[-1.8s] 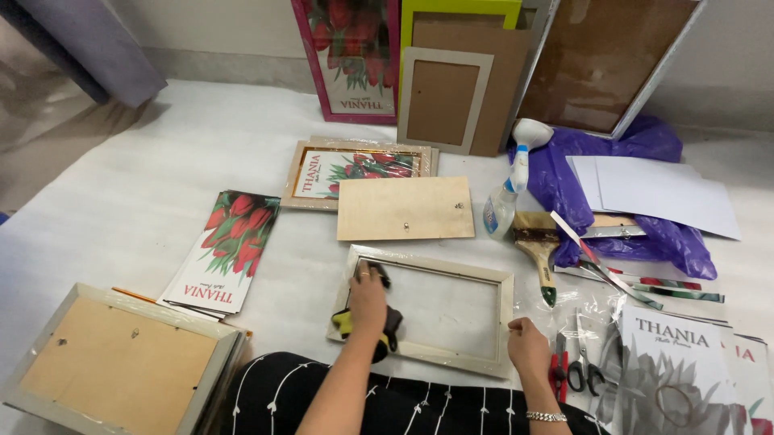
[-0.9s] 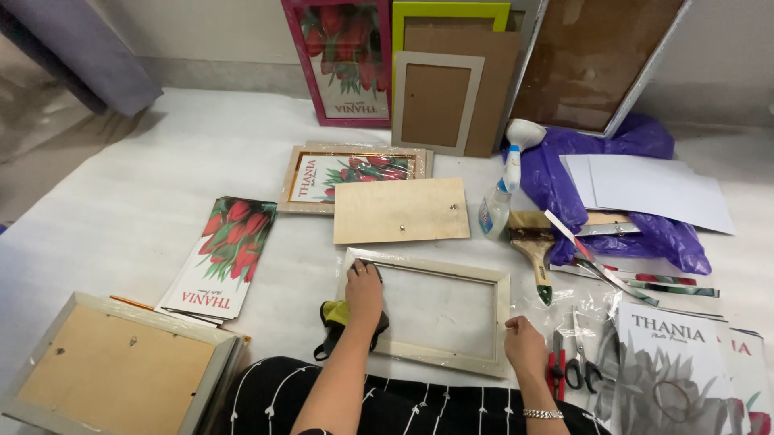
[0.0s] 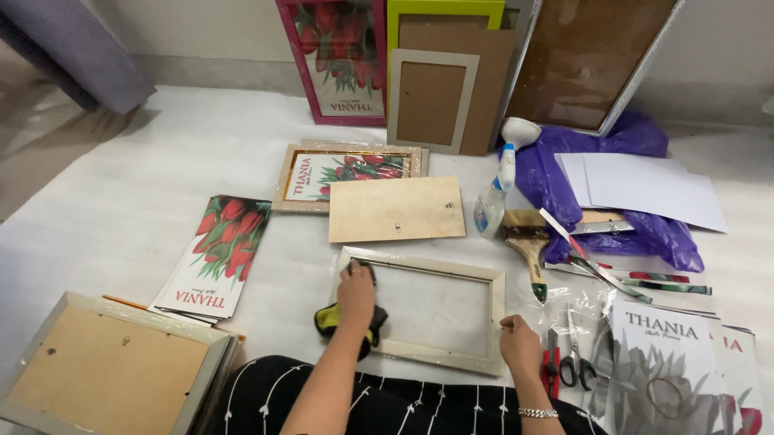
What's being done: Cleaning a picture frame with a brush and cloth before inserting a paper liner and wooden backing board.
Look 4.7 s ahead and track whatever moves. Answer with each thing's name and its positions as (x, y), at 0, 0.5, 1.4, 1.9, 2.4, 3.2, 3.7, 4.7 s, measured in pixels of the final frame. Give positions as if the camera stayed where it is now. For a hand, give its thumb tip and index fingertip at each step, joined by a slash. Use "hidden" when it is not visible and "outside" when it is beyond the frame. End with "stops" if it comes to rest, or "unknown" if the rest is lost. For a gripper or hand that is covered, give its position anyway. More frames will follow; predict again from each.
yellow and dark grey cleaning cloth: (350, 319) (433, 326) (440, 341) (334, 334) (439, 359) (406, 349) (365, 349) (361, 347)
left hand: (365, 282)/(361, 270) (481, 309)/(481, 296) (488, 318)/(483, 314) (355, 305)/(355, 304) (489, 338)/(488, 336) (434, 319)/(432, 321) (368, 308)/(366, 311) (366, 311)/(366, 310)

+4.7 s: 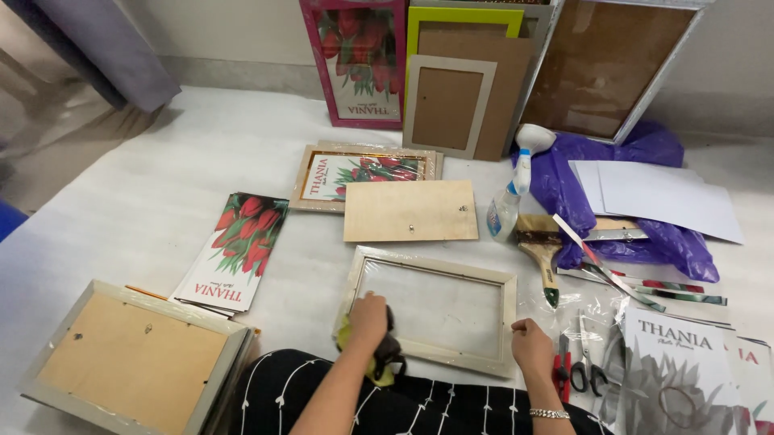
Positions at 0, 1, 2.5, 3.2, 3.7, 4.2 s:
yellow and dark grey cleaning cloth: (373, 343) (354, 330) (447, 323) (365, 326) (438, 335) (364, 333)
left hand: (378, 308)/(378, 307) (362, 300)/(363, 302) (494, 300)/(487, 288) (375, 295)/(373, 276) (476, 322)/(476, 308) (383, 294)/(376, 292)
right hand: (521, 335)/(514, 330) (521, 335)/(515, 330) (507, 337)/(508, 313) stops

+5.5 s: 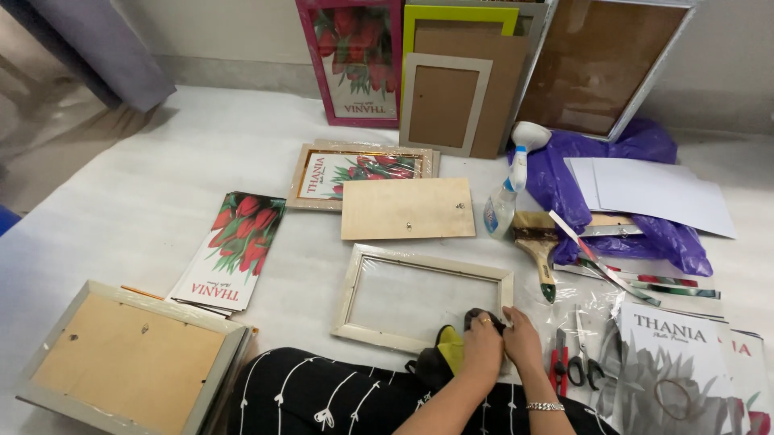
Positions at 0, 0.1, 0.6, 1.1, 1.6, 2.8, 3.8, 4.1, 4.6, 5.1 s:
yellow and dark grey cleaning cloth: (450, 350) (447, 350) (343, 332) (451, 346) (375, 334) (359, 328) (403, 298) (399, 329) (425, 317) (446, 306)
left hand: (494, 330)/(486, 320) (492, 329)/(485, 322) (361, 307)/(360, 310) (488, 325)/(485, 326) (389, 307)/(385, 306) (381, 310)/(382, 306) (429, 276)/(435, 264) (433, 338)/(450, 323) (463, 316)/(467, 300) (487, 297)/(487, 290)

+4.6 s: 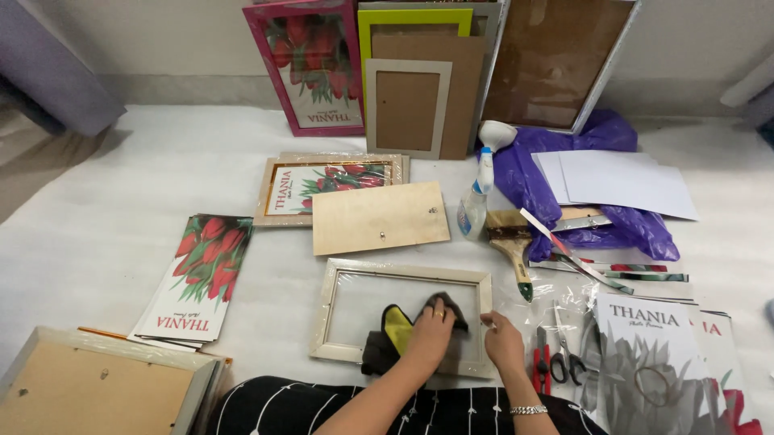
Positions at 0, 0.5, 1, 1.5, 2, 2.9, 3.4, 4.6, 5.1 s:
yellow and dark grey cleaning cloth: (405, 331) (426, 317) (412, 343) (419, 327) (421, 351) (392, 361) (397, 363) (392, 341) (395, 345)
left hand: (444, 327)/(446, 310) (467, 304)/(466, 297) (461, 349)/(464, 341) (470, 332)/(472, 322) (390, 338)/(391, 312) (314, 334)/(313, 308) (317, 334)/(311, 319) stops
right hand: (495, 335)/(483, 320) (495, 335)/(485, 316) (498, 337)/(498, 307) (497, 335)/(495, 312) (461, 332)/(469, 340) (389, 353)/(385, 344) (352, 346)/(346, 337) (384, 319)/(372, 294) (363, 322)/(369, 302)

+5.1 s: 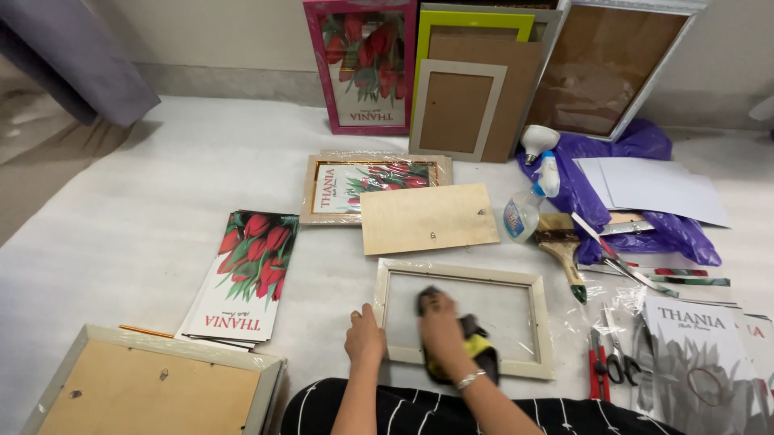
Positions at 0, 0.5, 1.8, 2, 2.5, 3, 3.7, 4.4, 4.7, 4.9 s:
yellow and dark grey cleaning cloth: (455, 342) (436, 325) (453, 347) (450, 346) (484, 354) (489, 328) (507, 332) (504, 336) (508, 384) (504, 359)
right hand: (421, 318)/(425, 299) (415, 296)/(411, 277) (404, 344)/(390, 330) (417, 339)/(401, 331) (455, 347)/(434, 340) (477, 299)/(457, 286) (499, 296)/(484, 287) (511, 299)/(515, 283) (513, 349)/(521, 341) (511, 323)/(519, 319)

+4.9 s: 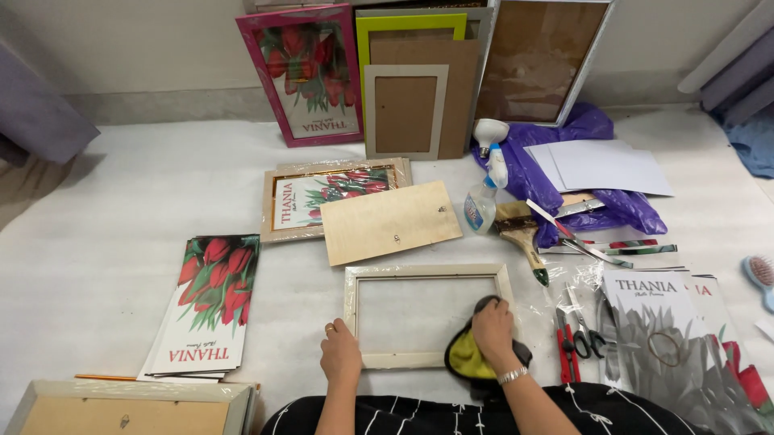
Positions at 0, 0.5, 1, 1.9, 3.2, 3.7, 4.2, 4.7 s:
yellow and dark grey cleaning cloth: (479, 350) (477, 349) (487, 366) (480, 330) (418, 321) (419, 352) (403, 331) (469, 332)
right hand: (482, 314)/(489, 309) (481, 310)/(493, 308) (491, 326)/(498, 323) (467, 295)/(449, 286) (395, 296)/(375, 285) (388, 340)/(364, 333) (394, 298)/(386, 278) (481, 296)/(490, 291)

